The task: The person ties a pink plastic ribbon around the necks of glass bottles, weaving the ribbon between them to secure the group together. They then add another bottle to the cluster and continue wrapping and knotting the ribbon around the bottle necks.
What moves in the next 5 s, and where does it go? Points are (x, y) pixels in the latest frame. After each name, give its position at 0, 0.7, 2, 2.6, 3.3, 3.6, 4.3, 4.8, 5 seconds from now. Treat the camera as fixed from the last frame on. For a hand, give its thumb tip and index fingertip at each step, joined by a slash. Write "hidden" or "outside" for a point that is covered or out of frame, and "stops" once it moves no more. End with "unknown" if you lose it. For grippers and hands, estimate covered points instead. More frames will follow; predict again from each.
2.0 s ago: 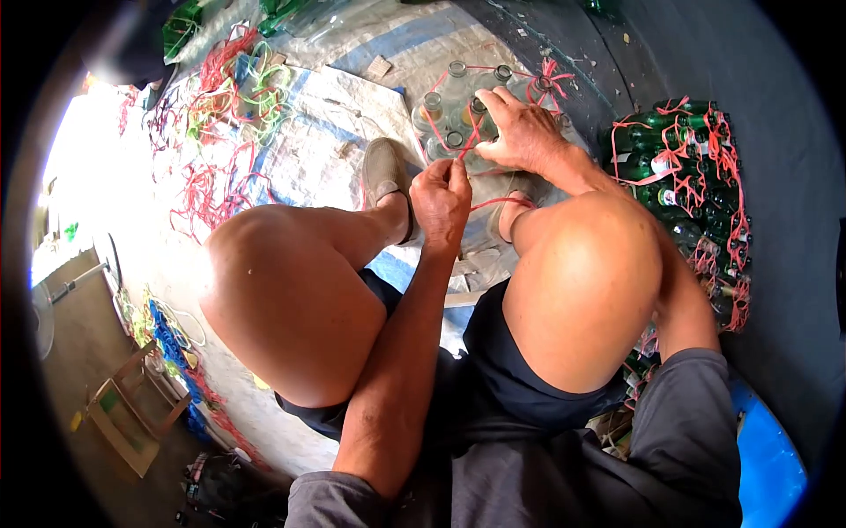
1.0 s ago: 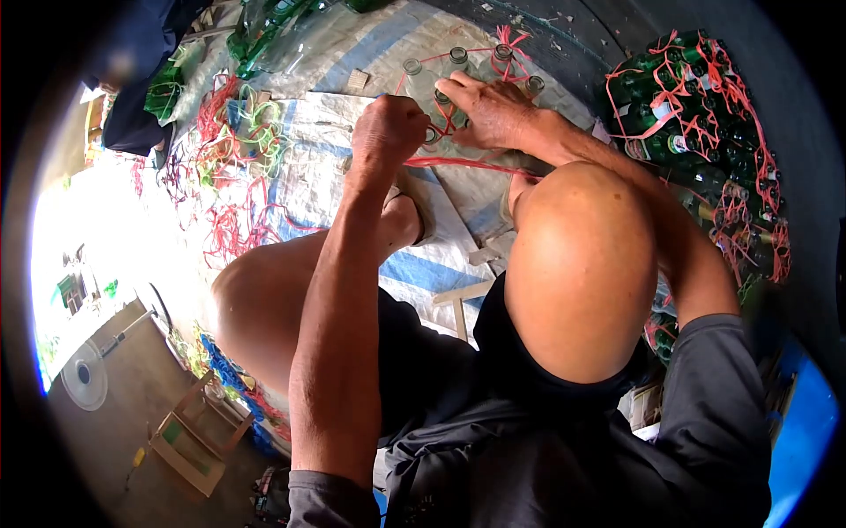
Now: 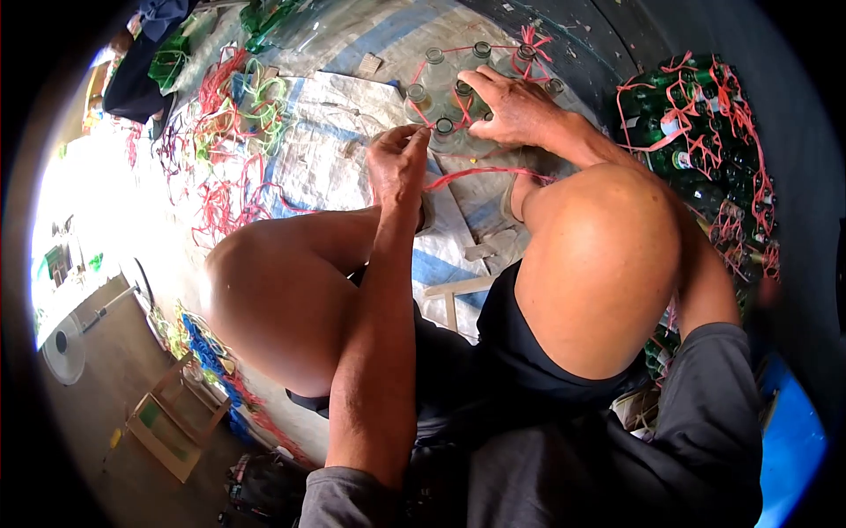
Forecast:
pink plastic ribbon: (431, 129) (425, 129) (432, 117) (441, 108) (443, 106) (441, 106) (440, 107) (438, 111) (433, 111)
left hand: (424, 128)/(423, 129) (425, 128)/(425, 130) (431, 109)/(433, 114) (433, 106)/(439, 107) (431, 107)/(438, 111) (431, 108)/(439, 111) (430, 109)/(438, 115) (426, 111)/(429, 117) (418, 111)/(418, 114)
right hand: (478, 123)/(466, 74) (455, 104)/(440, 104) (448, 104)/(443, 98) (468, 84)/(475, 80) (478, 74)/(479, 66) (470, 66)/(472, 62) (465, 66)/(468, 63) (466, 73)/(468, 75) (477, 72)/(475, 75)

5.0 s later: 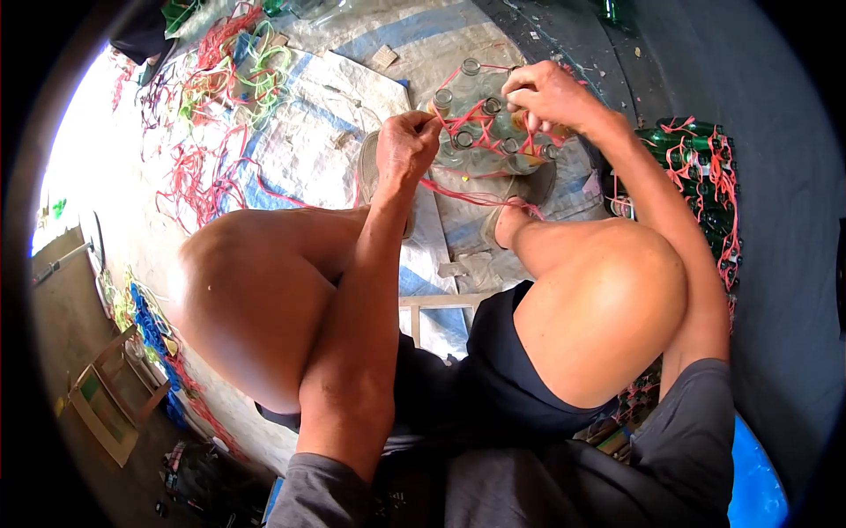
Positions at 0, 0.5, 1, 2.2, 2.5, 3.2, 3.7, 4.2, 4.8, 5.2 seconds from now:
bundle of clear glass bottles: (488, 119) (497, 122) (498, 122) (504, 144) (504, 141) (506, 145) (504, 144) (503, 143) (496, 146) (494, 145)
pink plastic ribbon: (453, 124) (458, 124) (453, 122) (484, 191) (482, 190) (477, 187) (472, 175) (465, 171) (444, 179) (441, 172)
left hand: (439, 121)/(435, 124) (440, 118)/(440, 94) (439, 115)/(442, 91) (484, 195)/(463, 178) (476, 198)/(459, 193) (455, 185)/(454, 181) (467, 166)/(458, 161) (462, 165)/(447, 159) (440, 173)/(434, 174) (435, 169)/(431, 173)
right hand: (512, 99)/(507, 101) (558, 147)/(562, 132) (508, 158)/(518, 144) (540, 160)/(535, 136) (492, 188)/(507, 149) (500, 182)/(507, 162) (492, 189)/(502, 148) (495, 186)/(502, 147) (492, 186)/(500, 147) (493, 178)/(493, 145)

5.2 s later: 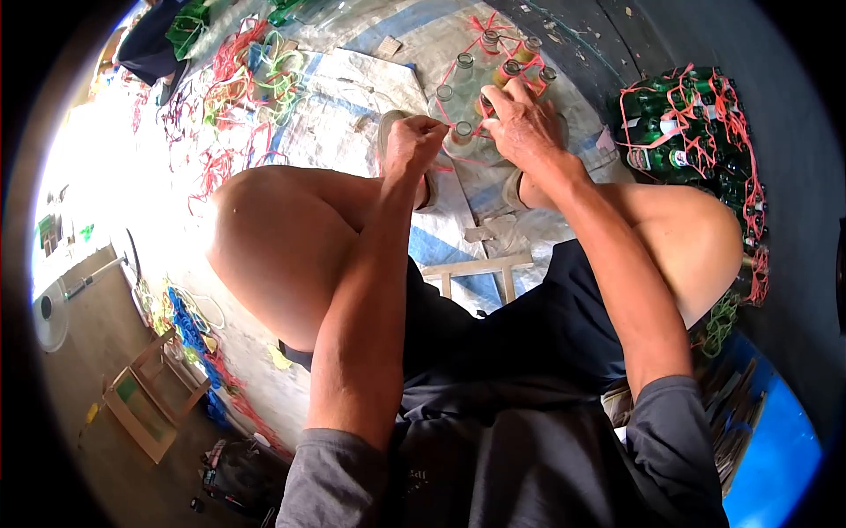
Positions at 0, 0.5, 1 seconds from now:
right hand: (494, 123)/(487, 94) (465, 113)/(451, 113) (477, 118)/(452, 120)

